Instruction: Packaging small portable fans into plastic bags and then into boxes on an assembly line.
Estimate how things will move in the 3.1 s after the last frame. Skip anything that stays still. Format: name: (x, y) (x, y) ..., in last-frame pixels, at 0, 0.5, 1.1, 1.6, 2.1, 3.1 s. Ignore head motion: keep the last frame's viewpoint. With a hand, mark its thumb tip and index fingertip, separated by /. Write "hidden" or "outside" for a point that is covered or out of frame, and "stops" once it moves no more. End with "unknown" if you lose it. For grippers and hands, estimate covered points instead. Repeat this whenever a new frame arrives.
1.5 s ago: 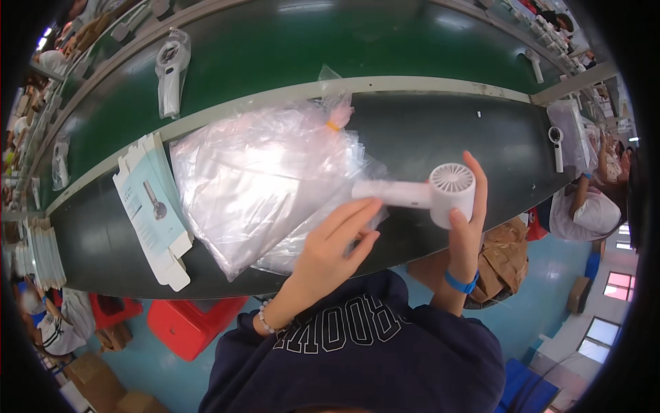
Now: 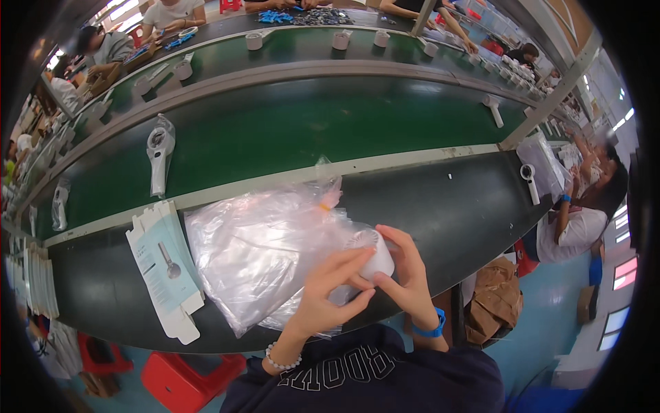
white handheld fan: (361, 258) (351, 265) (382, 191) (304, 122) (282, 131) (255, 133)
clear plastic bag: (335, 260) (345, 267) (390, 192) (302, 117) (282, 128) (254, 129)
left hand: (366, 293)/(369, 254) (364, 292)/(358, 246) (348, 313)/(356, 285) (343, 316)/(345, 295) (342, 322)/(343, 306) (330, 310)/(329, 303)
right hand: (372, 277)/(380, 233) (372, 288)/(382, 233) (382, 222)/(411, 159) (325, 84)/(312, 92) (297, 103)/(296, 113) (408, 116)/(411, 107)

